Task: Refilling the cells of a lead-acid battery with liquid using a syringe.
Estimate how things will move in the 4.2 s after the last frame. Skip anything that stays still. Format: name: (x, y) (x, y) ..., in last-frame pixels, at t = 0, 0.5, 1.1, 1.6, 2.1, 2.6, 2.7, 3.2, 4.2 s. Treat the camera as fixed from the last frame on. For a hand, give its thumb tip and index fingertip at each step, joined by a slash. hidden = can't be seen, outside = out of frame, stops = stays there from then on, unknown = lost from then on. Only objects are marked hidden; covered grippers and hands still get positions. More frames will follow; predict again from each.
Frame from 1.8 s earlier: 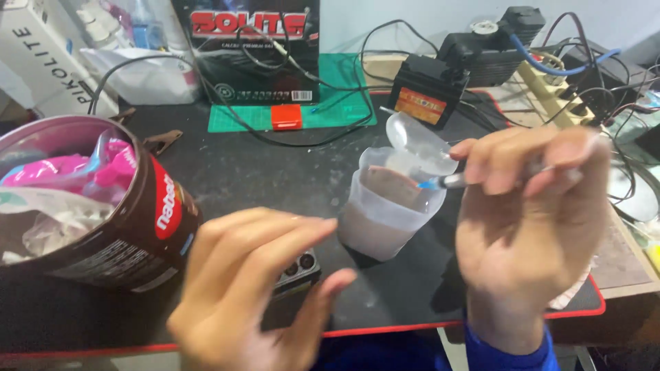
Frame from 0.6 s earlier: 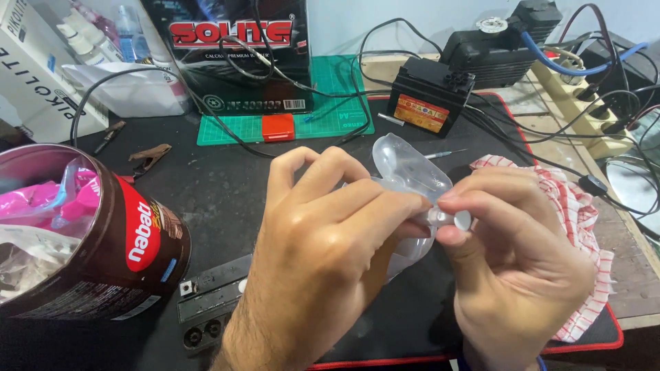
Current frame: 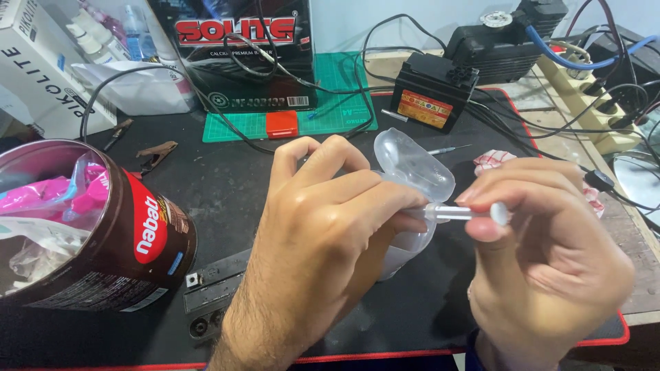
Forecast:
clear syringe with white plunger and blue needle hub: (425, 213) (431, 213) (438, 210) (431, 201) (426, 208) (426, 212) (427, 208) (422, 208) (427, 209)
left hand: (420, 199)/(417, 211) (419, 207)/(416, 208) (437, 209)/(438, 195) (439, 210)/(444, 194) (440, 207)/(430, 207) (432, 211)/(430, 211) (432, 211)/(428, 208) (413, 204)/(427, 200) (383, 213)/(406, 219)
right hand: (476, 208)/(475, 208) (538, 216)/(534, 210) (439, 210)/(461, 184) (453, 191)/(450, 195) (448, 188)/(444, 200) (498, 201)/(492, 205) (493, 195)/(489, 205) (494, 196)/(484, 199) (495, 200)/(492, 216)

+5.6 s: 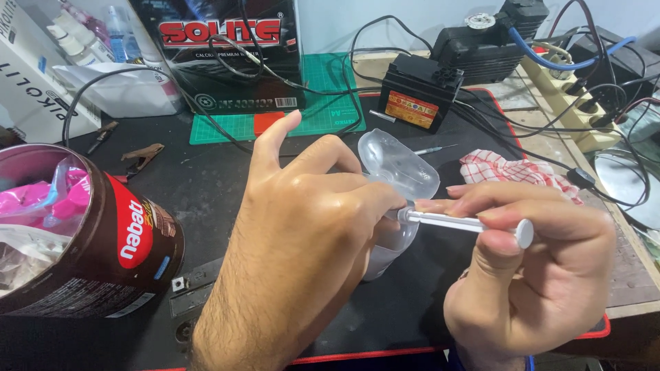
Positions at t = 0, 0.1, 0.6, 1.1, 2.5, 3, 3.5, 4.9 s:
clear syringe with white plunger and blue needle hub: (409, 215) (409, 215) (423, 216) (439, 221) hidden hidden (385, 244) (187, 335)
small black battery with six open cells: (199, 298) (199, 298) (199, 298) (199, 298) (208, 316) (203, 321) (202, 321) (205, 314)
left hand: (382, 210)/(389, 215) (372, 217)/(387, 226) (370, 223)/(361, 191) (206, 359)/(135, 241) (235, 352)/(181, 291) (230, 354)/(178, 293) (228, 353)/(178, 292) (235, 345)/(184, 283)
right hand: (494, 219)/(488, 223) (492, 214)/(488, 223) (511, 210)/(504, 221) (548, 239)/(533, 223) unknown

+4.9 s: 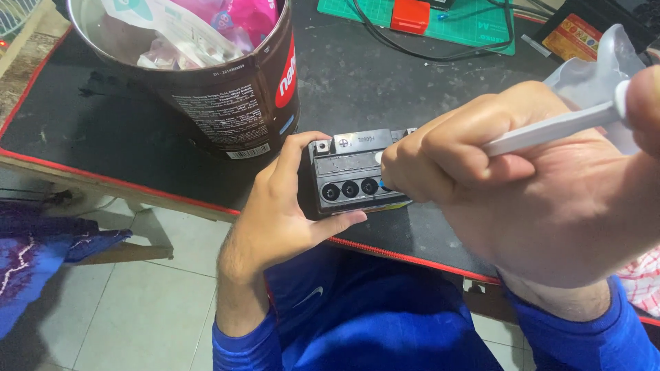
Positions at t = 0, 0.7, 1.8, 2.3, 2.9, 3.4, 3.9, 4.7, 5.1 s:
clear syringe with white plunger and blue needle hub: (490, 149) (502, 136) (532, 129) (537, 127) (571, 118) (535, 132) (565, 111) (446, 155) (432, 158)
right hand: (458, 177)/(519, 166) (615, 89)/(529, 158) (614, 80)/(547, 148) (648, 86)/(562, 153) (647, 95)/(575, 151) (615, 92)/(563, 151) (570, 92)/(552, 142) (484, 135)/(469, 188) (460, 147)/(428, 182)

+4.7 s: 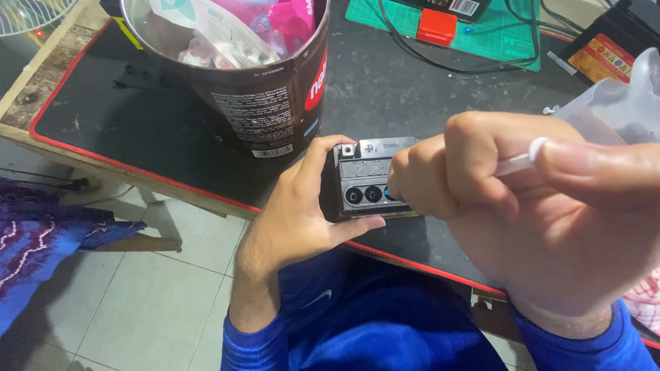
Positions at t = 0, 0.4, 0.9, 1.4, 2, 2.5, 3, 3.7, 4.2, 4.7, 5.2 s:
clear syringe with white plunger and blue needle hub: (493, 169) (477, 170) (589, 131) (595, 138) (587, 146) (580, 154) (481, 176) hidden hidden outside outside
small black battery with six open cells: (379, 178) (377, 178) (394, 179) (391, 180) (391, 178) (396, 178) (379, 178) (371, 175) (372, 175) (390, 182) (454, 162)
left hand: (381, 225)/(352, 151) (381, 225)/(354, 150) (381, 225)/(355, 147) (381, 224)/(354, 146) (384, 223)/(355, 146) (382, 225)/(355, 148) (383, 226)/(353, 150) (382, 226)/(354, 149) (383, 226)/(354, 149) (384, 227)/(358, 149) (521, 212)/(495, 165)
right hand: (542, 152)/(509, 202) (510, 162)/(468, 193) (583, 126)/(526, 160) (597, 135)/(541, 162) (590, 141)/(536, 163) (570, 150)/(515, 169) (534, 177)/(481, 192) (465, 196)/(458, 193) (459, 195)/(463, 194) outside outside

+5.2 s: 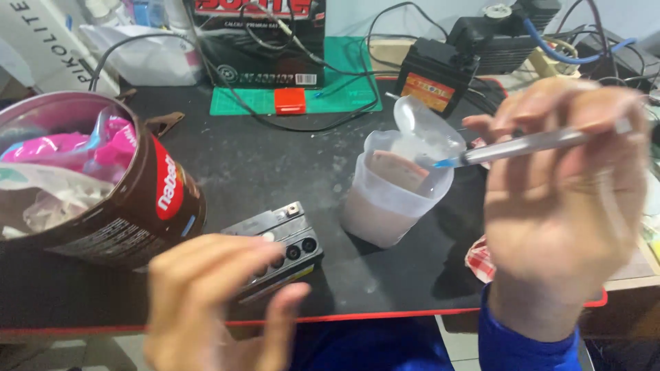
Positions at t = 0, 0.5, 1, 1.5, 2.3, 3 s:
clear syringe with white plunger and blue needle hub: (531, 143) (453, 150) (443, 149) (449, 149) (461, 159) (461, 153)
left hand: (300, 274)/(270, 242) (463, 156)/(444, 154) (446, 138)/(433, 152) (456, 138)/(443, 155) (459, 153)/(451, 157) (458, 160)/(457, 143)
right hand: (595, 135)/(564, 130) (500, 151)/(451, 163) (438, 152)/(457, 138) (464, 143)/(459, 155) (502, 153)/(527, 188) (494, 146)/(541, 130)

